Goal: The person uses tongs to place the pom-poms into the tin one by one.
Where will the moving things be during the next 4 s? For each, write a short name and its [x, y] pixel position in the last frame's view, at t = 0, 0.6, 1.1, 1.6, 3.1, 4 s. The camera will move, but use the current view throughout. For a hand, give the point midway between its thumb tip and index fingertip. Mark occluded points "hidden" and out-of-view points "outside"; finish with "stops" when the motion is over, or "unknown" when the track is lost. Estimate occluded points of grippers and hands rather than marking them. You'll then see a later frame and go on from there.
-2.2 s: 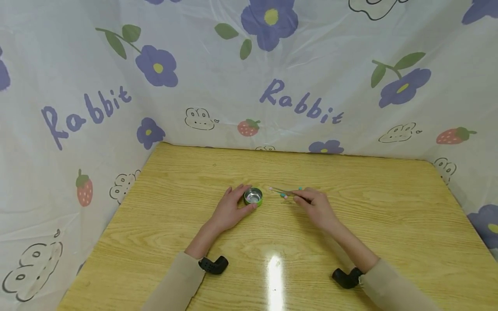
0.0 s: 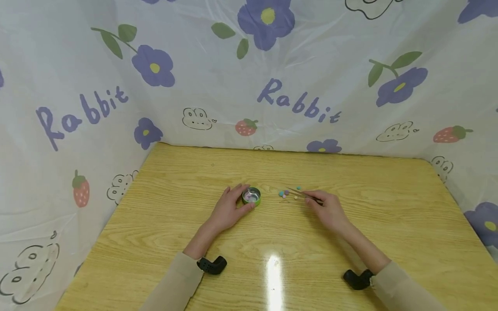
metal tweezers: [303, 194] [317, 194] [316, 194] [315, 195] [317, 195] [297, 193]
teal pom-pom: [298, 188] [298, 188] [298, 188] [298, 188] [299, 188] [278, 187]
right hand: [296, 196] [309, 194] [311, 194] [310, 194] [310, 194] [291, 193]

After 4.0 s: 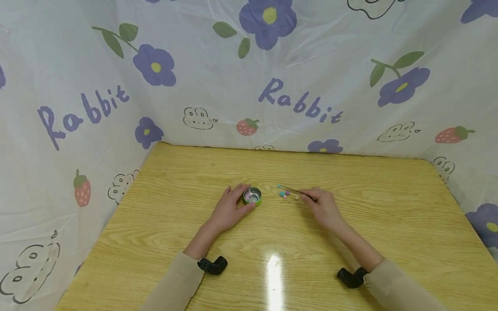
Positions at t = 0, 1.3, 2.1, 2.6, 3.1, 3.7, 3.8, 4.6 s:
metal tweezers: [298, 193] [275, 196] [294, 195] [319, 195] [318, 201] [315, 203] stops
teal pom-pom: [279, 187] [256, 194] stops
right hand: [291, 193] [269, 197] [289, 197] [310, 196] [312, 201] stops

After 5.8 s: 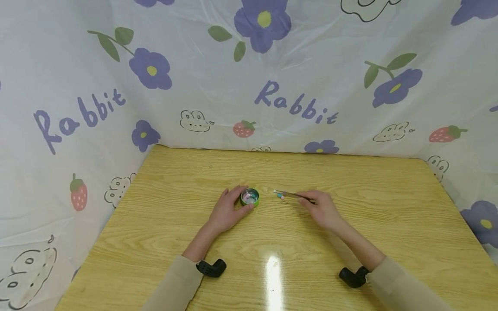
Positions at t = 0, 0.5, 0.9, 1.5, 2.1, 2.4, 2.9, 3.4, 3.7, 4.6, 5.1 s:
metal tweezers: [296, 195] [278, 200] [275, 200] [275, 200] [283, 199] [293, 201] [303, 202] [305, 199] [304, 197] [304, 198] [295, 193]
small white pom-pom: [275, 191] [258, 196] [254, 198] [253, 199] hidden hidden hidden hidden hidden hidden hidden
purple pom-pom: [285, 193] [285, 193] [285, 193] [285, 193] [285, 193] [285, 193] [285, 193] [285, 193] [285, 193] [285, 193] [276, 187]
right hand: [289, 197] [273, 200] [269, 201] [269, 201] [277, 200] [287, 201] [296, 202] [299, 199] [298, 198] [298, 199] [288, 195]

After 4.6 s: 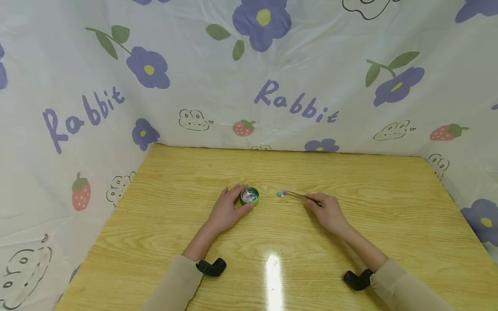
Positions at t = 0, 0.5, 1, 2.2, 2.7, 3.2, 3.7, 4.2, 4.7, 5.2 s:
metal tweezers: [303, 197] [295, 193] [280, 201] [271, 199] [272, 200] [280, 197] [294, 196] [302, 201] [298, 202] [296, 201]
purple pom-pom: [285, 192] [276, 187] [260, 193] [249, 198] [249, 198] [249, 198] [249, 198] [249, 198] hidden hidden
right hand: [298, 198] [288, 195] [273, 201] [264, 200] [264, 200] [272, 199] [288, 196] [295, 201] [292, 202] [290, 202]

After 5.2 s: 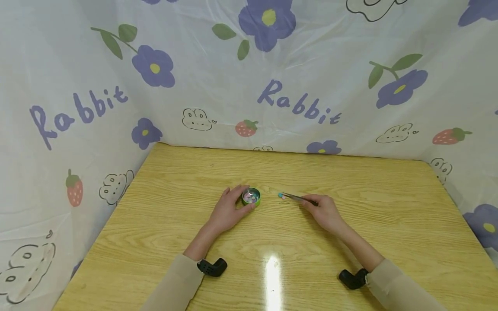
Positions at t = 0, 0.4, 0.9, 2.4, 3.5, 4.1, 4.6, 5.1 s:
metal tweezers: [300, 199] [299, 199] [301, 198] [282, 194] [280, 196] [295, 197] [305, 199] [307, 202]
blue pom-pom: [280, 195] [281, 195] [281, 194] [261, 189] [256, 196] stops
right hand: [294, 200] [294, 200] [295, 200] [274, 195] [272, 197] [288, 198] [298, 200] [300, 202]

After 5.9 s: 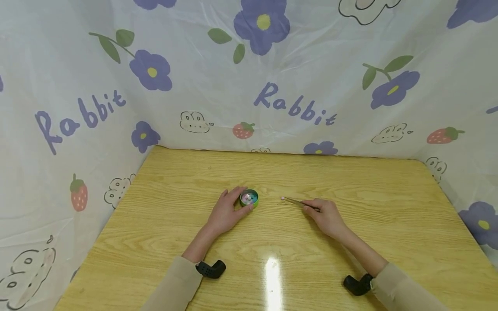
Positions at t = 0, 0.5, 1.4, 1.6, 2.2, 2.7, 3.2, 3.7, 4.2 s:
metal tweezers: [302, 204] [302, 203] [294, 199] [289, 198] [276, 197] [273, 198] [272, 198] [273, 198] [277, 196]
small pale pink pom-pom: [282, 199] [283, 198] [274, 191] [268, 190] [256, 190] [253, 192] [251, 193] stops
right hand: [295, 205] [295, 205] [286, 200] [281, 200] [269, 199] [266, 199] [265, 199] [266, 199] [270, 198]

